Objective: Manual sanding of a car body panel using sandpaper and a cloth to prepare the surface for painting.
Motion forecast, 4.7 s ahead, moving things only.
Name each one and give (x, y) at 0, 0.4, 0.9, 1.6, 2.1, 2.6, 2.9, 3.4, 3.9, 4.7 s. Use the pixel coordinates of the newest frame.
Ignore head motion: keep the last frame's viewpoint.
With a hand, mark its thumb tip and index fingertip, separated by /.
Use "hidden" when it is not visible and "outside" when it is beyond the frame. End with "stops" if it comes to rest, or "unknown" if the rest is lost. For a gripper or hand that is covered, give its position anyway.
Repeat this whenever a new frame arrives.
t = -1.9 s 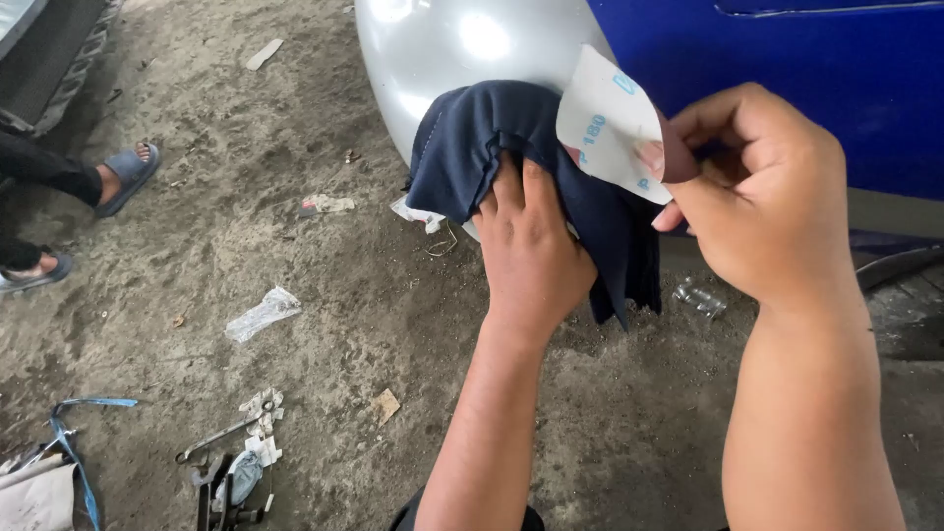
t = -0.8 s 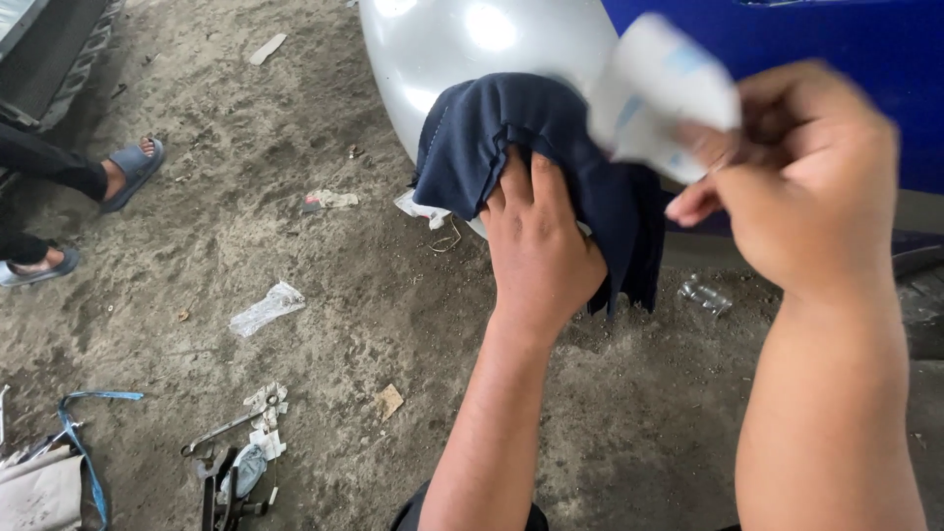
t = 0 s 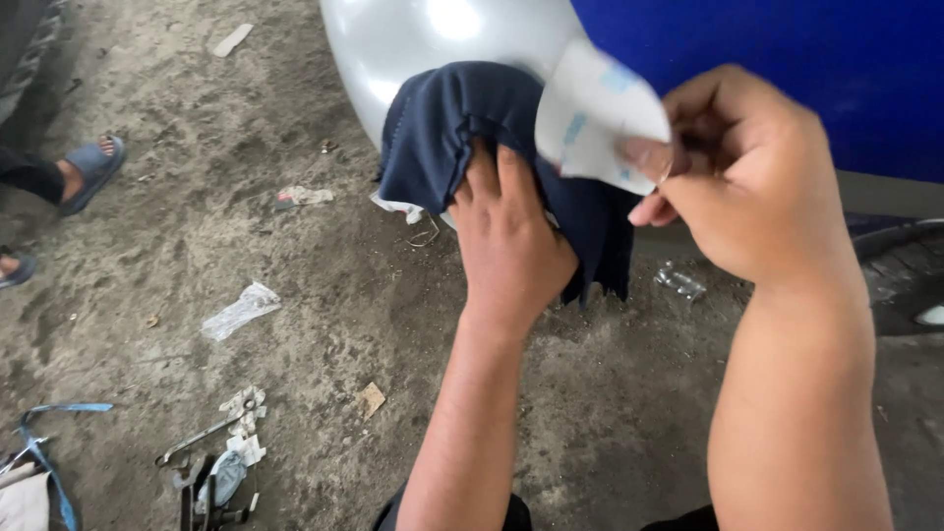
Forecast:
navy blue cloth: (494, 140) (495, 138) (501, 136) (504, 139) (505, 139) (503, 142) (519, 138) (732, 132) (713, 84) (521, 162)
folded P180 sandpaper sheet: (605, 121) (602, 132) (616, 98) (741, 53) (688, 54) (617, 108) (753, 61) outside outside (702, 129)
left hand: (548, 208)/(507, 143) (548, 207)/(499, 143) (534, 223)/(497, 138) (539, 214)/(495, 146) (531, 220)/(496, 145) (535, 230)/(500, 148) (568, 203)/(516, 134) (781, 205)/(776, 138) (771, 159)/(806, 67) (556, 200)/(472, 169)
right hand: (622, 145)/(655, 142) (642, 165)/(659, 151) (646, 127)/(677, 119) (763, 45)/(800, 49) (729, 86)/(768, 63) (694, 166)/(682, 108) (785, 63)/(824, 62) outside outside (757, 151)/(757, 105)

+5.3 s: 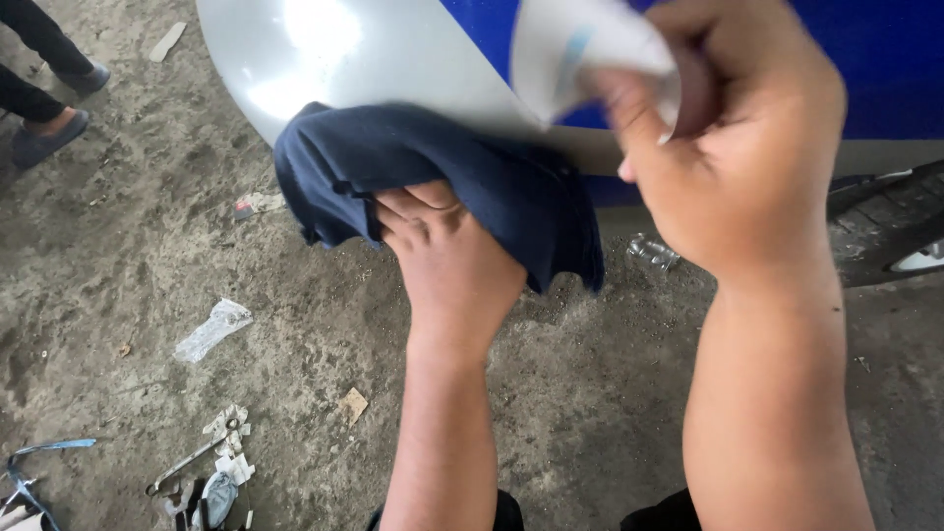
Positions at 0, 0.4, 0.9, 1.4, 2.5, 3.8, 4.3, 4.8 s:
navy blue cloth: (438, 170) (444, 172) (446, 174) (448, 169) (452, 172) (428, 145) stops
folded P180 sandpaper sheet: (608, 66) (573, 126) (662, 45) (582, 79) (606, 68) (589, 114) (601, 66) (549, 91)
left hand: (495, 222)/(416, 169) (523, 199)/(453, 148) (508, 211)/(466, 151) (519, 210)/(467, 144) (513, 211)/(457, 158) (527, 184)/(411, 149) (483, 205)/(400, 129) (483, 203)/(410, 144)
right hand: (602, 63)/(643, 70) (563, 113)/(591, 114) (646, 17)/(692, 12) (559, 96)/(609, 88) (570, 60)/(626, 54) (575, 124)/(612, 118) (565, 61)/(614, 53) (548, 95)/(594, 91)

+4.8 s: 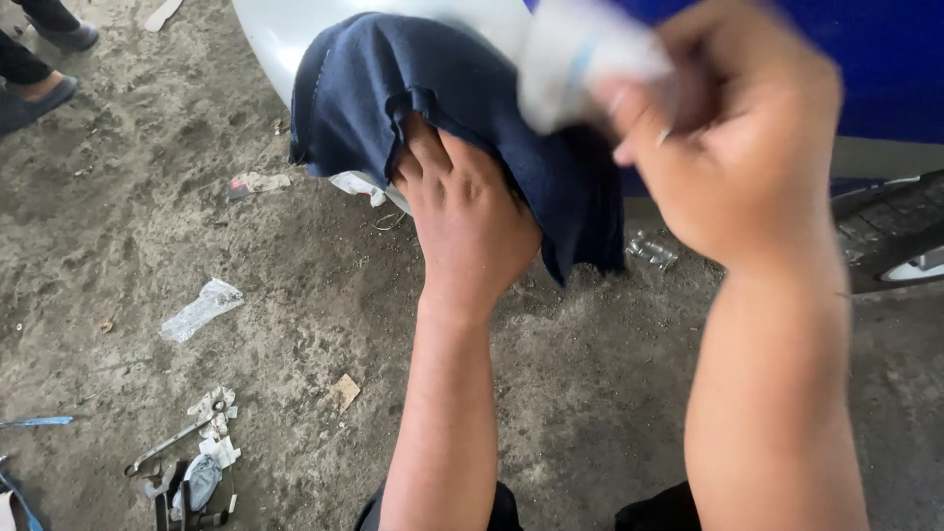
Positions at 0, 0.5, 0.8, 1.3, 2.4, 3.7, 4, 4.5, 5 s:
navy blue cloth: (457, 118) (456, 116) (453, 114) (428, 119) stops
folded P180 sandpaper sheet: (602, 66) (604, 60) (595, 104) (692, 39) (603, 95) (600, 68) (572, 96) (574, 111) (589, 89)
left hand: (510, 184)/(443, 118) (518, 173)/(435, 109) (522, 174)/(444, 116) (508, 183)/(379, 113) (474, 171)/(385, 119) (464, 179)/(387, 117) (459, 181)/(384, 115) stops
right hand: (602, 71)/(647, 69) (609, 66)/(647, 66) (587, 109)/(618, 113) (675, 41)/(728, 15) (586, 88)/(630, 76) (582, 56)/(649, 60) (553, 87)/(604, 87) (546, 95)/(595, 96) (587, 68)/(627, 66)

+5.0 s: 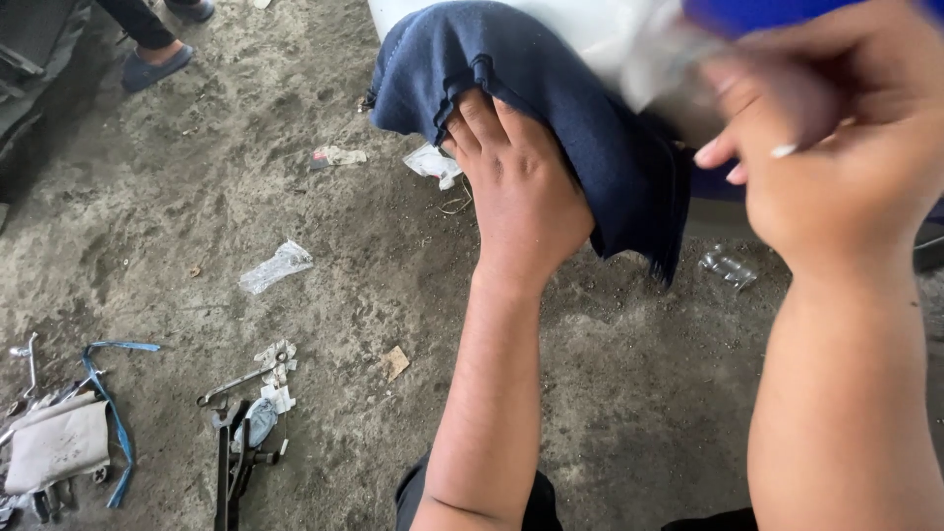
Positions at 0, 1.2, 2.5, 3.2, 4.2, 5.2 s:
navy blue cloth: (534, 103) (531, 107) (560, 106) stops
folded P180 sandpaper sheet: (715, 77) (807, 35) (819, 54) (798, 74) (797, 76) (768, 87)
left hand: (551, 171)/(493, 96) (572, 161)/(501, 94) (592, 188)/(540, 106) (589, 180)/(535, 104) (590, 177)/(537, 104) (614, 171)/(540, 100)
right hand: (716, 55)/(763, 55) (751, 32)/(820, 37) (810, 31)/(840, 56) (816, 47)/(812, 35) (817, 49)/(819, 46) (772, 73)/(798, 88)

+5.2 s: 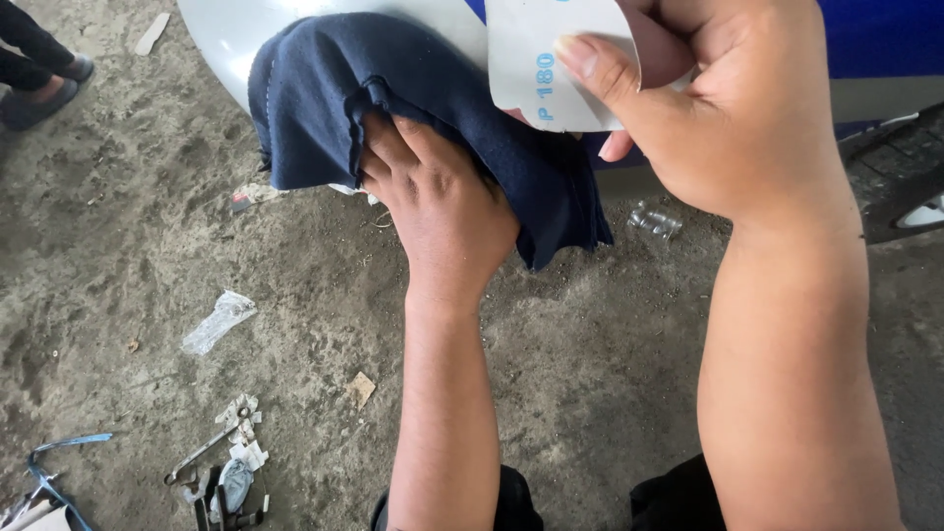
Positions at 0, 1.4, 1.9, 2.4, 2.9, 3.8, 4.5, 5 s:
folded P180 sandpaper sheet: (572, 62) (574, 63) (553, 83) (546, 96) (543, 87) (572, 62) (556, 70) (566, 63)
left hand: (486, 163)/(389, 109) (497, 155)/(391, 114) (500, 147)/(394, 110) (502, 136)/(398, 110) (504, 150)/(398, 114) (497, 161)/(398, 115) stops
right hand: (569, 48)/(601, 58) (564, 31)/(584, 26) (563, 72)/(596, 97) (545, 90)/(586, 110) (546, 77)/(593, 108) (564, 24)/(580, 18) (557, 55)/(574, 47) (560, 33)/(590, 44)

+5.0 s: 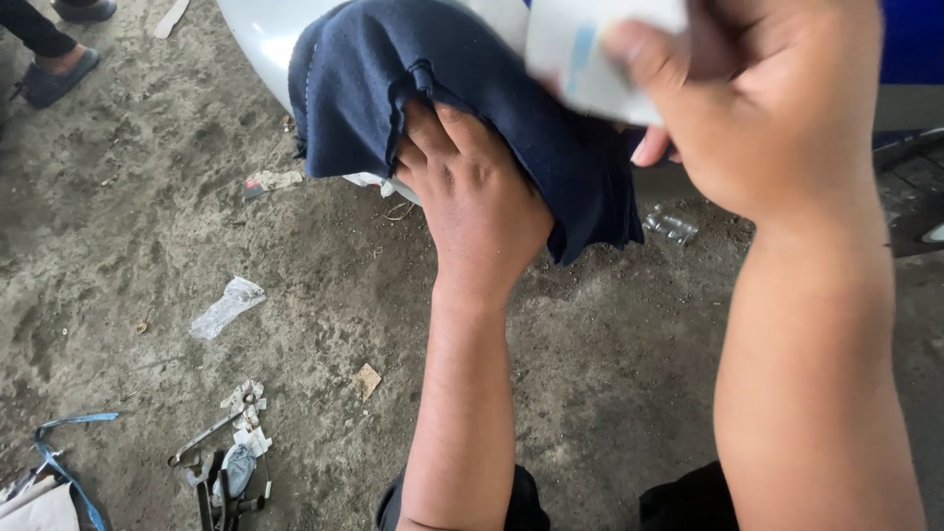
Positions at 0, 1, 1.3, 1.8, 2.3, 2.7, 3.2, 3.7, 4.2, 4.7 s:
navy blue cloth: (457, 103) (459, 103) (457, 106) (460, 103) (457, 104) (457, 103) (460, 105) (464, 105) (596, 94) (422, 106)
folded P180 sandpaper sheet: (612, 56) (589, 81) (589, 80) (592, 81) (587, 80) (608, 67) (628, 54) (646, 49) (797, 42) (575, 94)
left hand: (529, 153)/(437, 107) (539, 147)/(441, 107) (532, 137)/(440, 108) (524, 152)/(441, 106) (530, 151)/(437, 107) (536, 154)/(433, 107) (523, 158)/(434, 106) (542, 152)/(436, 107) (623, 175)/(655, 105) (509, 159)/(410, 99)
right hand: (610, 25)/(637, 38) (588, 77)/(630, 110) (586, 74)/(626, 99) (591, 85)/(635, 117) (590, 74)/(637, 113) (597, 45)/(617, 27) (621, 13)/(649, 18) outside/(677, 12) (808, 20)/(795, 38) (572, 103)/(603, 98)

